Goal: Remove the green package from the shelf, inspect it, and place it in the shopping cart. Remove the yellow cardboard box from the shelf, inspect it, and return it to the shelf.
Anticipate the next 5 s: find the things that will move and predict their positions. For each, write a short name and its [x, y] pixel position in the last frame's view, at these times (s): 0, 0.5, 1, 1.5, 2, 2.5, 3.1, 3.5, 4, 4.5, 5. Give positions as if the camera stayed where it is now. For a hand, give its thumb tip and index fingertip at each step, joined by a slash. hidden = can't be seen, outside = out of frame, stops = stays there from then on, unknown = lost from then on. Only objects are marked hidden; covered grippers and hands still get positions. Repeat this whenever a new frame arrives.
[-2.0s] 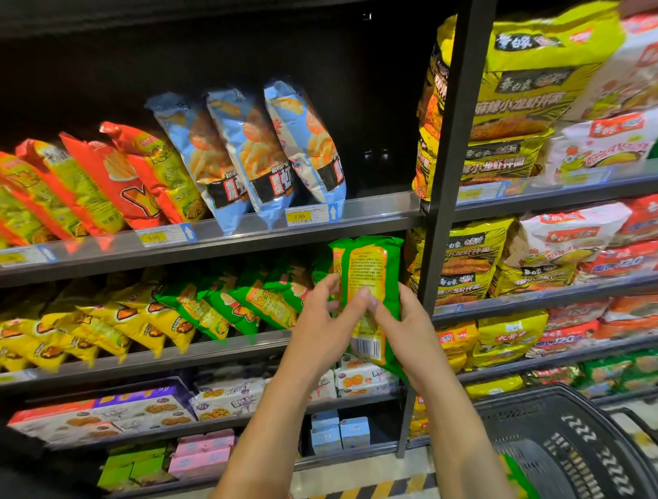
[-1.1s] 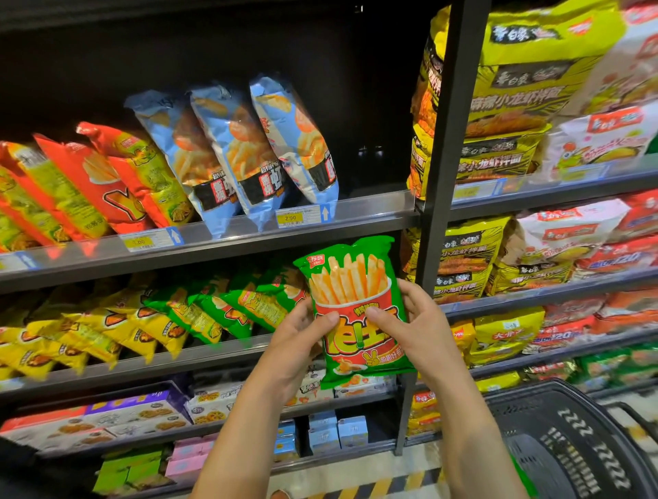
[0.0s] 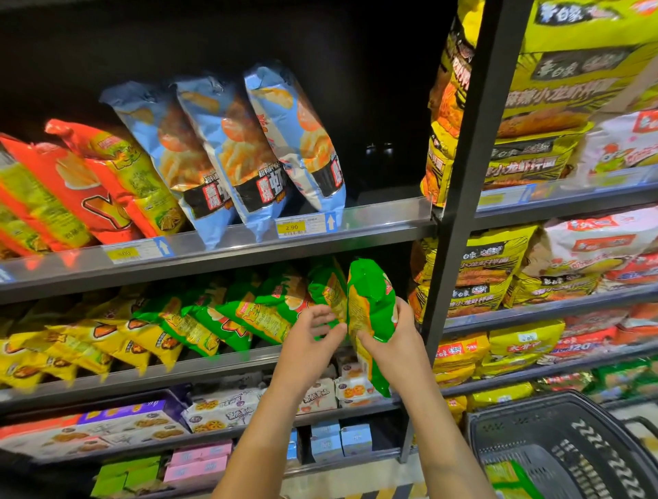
green snack bag: [372, 319] [364, 283] [356, 289] [357, 289] [362, 294] [362, 294] [362, 294] hidden hidden hidden hidden
left hand: [344, 322]/[334, 307] [300, 318]/[285, 288] [296, 328]/[283, 300] [299, 318]/[280, 289] [325, 349]/[298, 315] [433, 440]/[402, 375] outside unknown
right hand: [357, 329]/[386, 296] [351, 295]/[378, 267] [348, 307]/[364, 292] [348, 315]/[375, 289] [360, 345]/[387, 308] [492, 458]/[546, 404] outside unknown

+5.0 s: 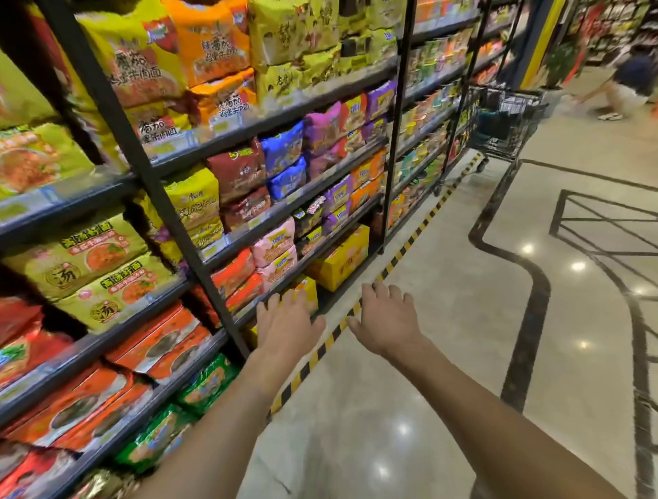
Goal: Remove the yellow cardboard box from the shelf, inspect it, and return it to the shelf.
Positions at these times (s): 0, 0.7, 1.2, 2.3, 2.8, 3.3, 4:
yellow cardboard bread box: [296, 298] [296, 298] [296, 298] [283, 309] [300, 320] [326, 339] [338, 363]
left hand: [325, 313]/[305, 301] [307, 259]/[291, 260] [299, 287]/[285, 288] [269, 321]/[257, 332] [291, 340]/[279, 350] [319, 365]/[307, 376] [333, 390]/[318, 401]
right hand: [347, 312]/[366, 286] [321, 255]/[327, 238] [307, 277]/[309, 263] [303, 287]/[310, 282] [325, 301]/[333, 293] [353, 322]/[357, 315] [366, 351]/[372, 342]

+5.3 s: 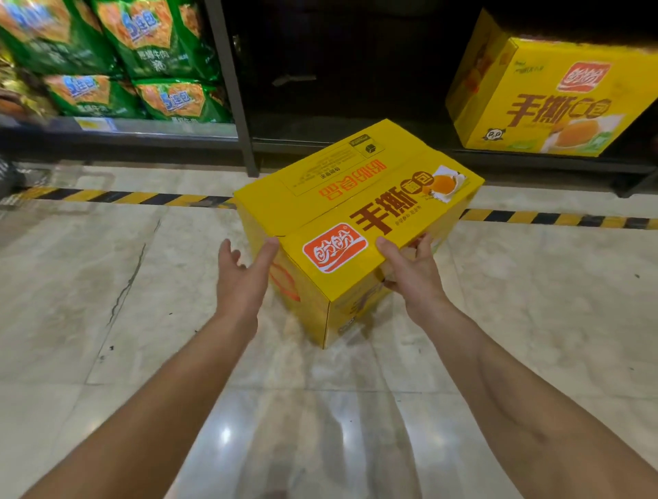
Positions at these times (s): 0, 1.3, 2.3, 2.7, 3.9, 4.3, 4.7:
yellow cardboard bread box: [355, 226] [359, 238] [397, 231] [383, 235] [405, 234] [411, 233] [407, 237]
left hand: [272, 234]/[225, 235] [300, 259]/[289, 247] [381, 261]/[333, 255] [361, 230]/[291, 240] [344, 250]/[298, 256] [348, 284]/[320, 278] [358, 314]/[321, 287]
right hand: [376, 233]/[425, 230] [416, 275]/[428, 275] [443, 269]/[459, 255] [469, 275]/[472, 262] [434, 247]/[455, 277] [434, 244]/[457, 266] [449, 245]/[476, 259]

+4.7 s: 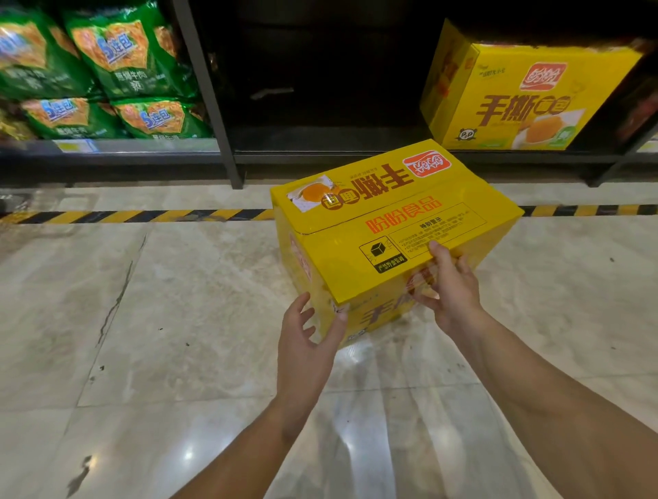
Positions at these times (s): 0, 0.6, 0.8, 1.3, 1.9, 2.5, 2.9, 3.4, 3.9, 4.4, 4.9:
yellow cardboard bread box: [388, 235] [389, 237] [379, 239] [371, 236] [363, 240] [370, 237] [375, 218] [373, 206] [374, 220] [375, 268] [366, 268]
left hand: [344, 312]/[308, 289] [350, 297]/[306, 256] [310, 284]/[294, 258] [289, 271]/[278, 264] [299, 295]/[272, 280] [297, 270]/[277, 253] [280, 235]/[258, 213] [285, 193]/[266, 180] [278, 242]/[262, 227] [279, 308]/[257, 279] [288, 336]/[262, 324]
right hand: [428, 240]/[456, 252] [416, 244]/[453, 257] [407, 266]/[448, 271] [440, 286]/[464, 264] [422, 307]/[448, 292] [450, 276]/[451, 280] [472, 251]/[476, 238] [464, 206]/[464, 205] [470, 258]/[486, 240] [462, 327]/[487, 289] [436, 346]/[468, 321]

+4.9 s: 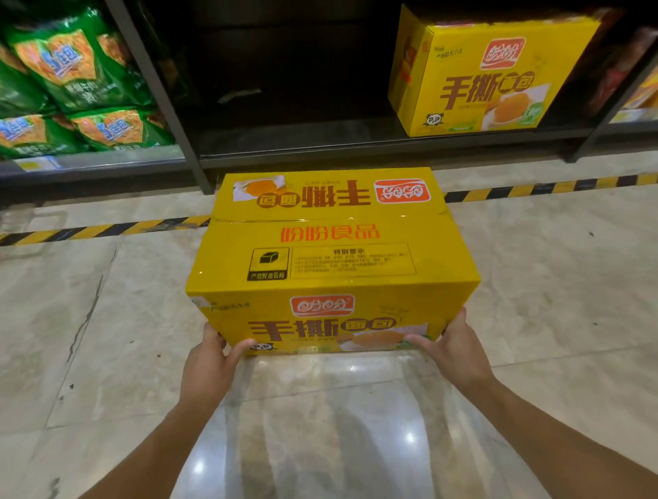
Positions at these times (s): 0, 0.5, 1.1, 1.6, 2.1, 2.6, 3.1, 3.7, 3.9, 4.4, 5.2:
yellow cardboard bread box: [331, 262] [329, 252] [327, 243] [308, 157] [290, 121] [288, 109] [290, 110] [291, 96] [290, 92] [289, 89] [278, 92]
left hand: [253, 338]/[229, 328] [256, 309]/[233, 287] [229, 242]/[220, 240] [201, 148]/[193, 147] [196, 95]/[191, 98] [198, 71]/[189, 82] [226, 110]/[189, 95] [230, 94]/[199, 81] [231, 89]/[200, 79] [233, 88]/[203, 75] [347, 90]/[324, 80]
right hand: [407, 336]/[440, 308] [425, 281]/[437, 266] [423, 240]/[429, 236] [390, 145]/[395, 147] [364, 77]/[371, 78] [351, 59]/[360, 65] [342, 105]/[368, 85] [340, 89]/[364, 72] [339, 85]/[362, 69] [337, 80]/[366, 71] [396, 83]/[423, 65]

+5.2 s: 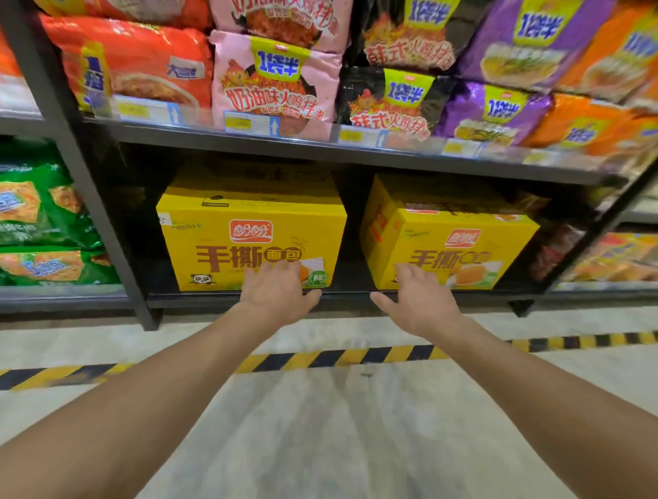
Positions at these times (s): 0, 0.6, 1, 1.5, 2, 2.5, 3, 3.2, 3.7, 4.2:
yellow cardboard bread box: [445, 237] [445, 237] [445, 237] [445, 237] [436, 234] [443, 232] [468, 260] [477, 278] [499, 329] [482, 359]
left hand: [321, 288]/[298, 265] [441, 291]/[409, 269] [463, 279]/[435, 263] [440, 239]/[395, 227] [420, 208]/[398, 214] [426, 217]/[404, 220] [451, 258]/[431, 259] [466, 279]/[444, 280] [494, 348]/[477, 351] [477, 381]/[466, 384]
right hand: [372, 289]/[398, 266] [470, 289]/[478, 263] [493, 280]/[495, 257] [514, 245]/[525, 244] [511, 215]/[517, 227] [522, 223]/[524, 229] [562, 261]/[561, 262] [583, 281]/[577, 281] [624, 337]/[616, 335] [596, 366]/[590, 361]

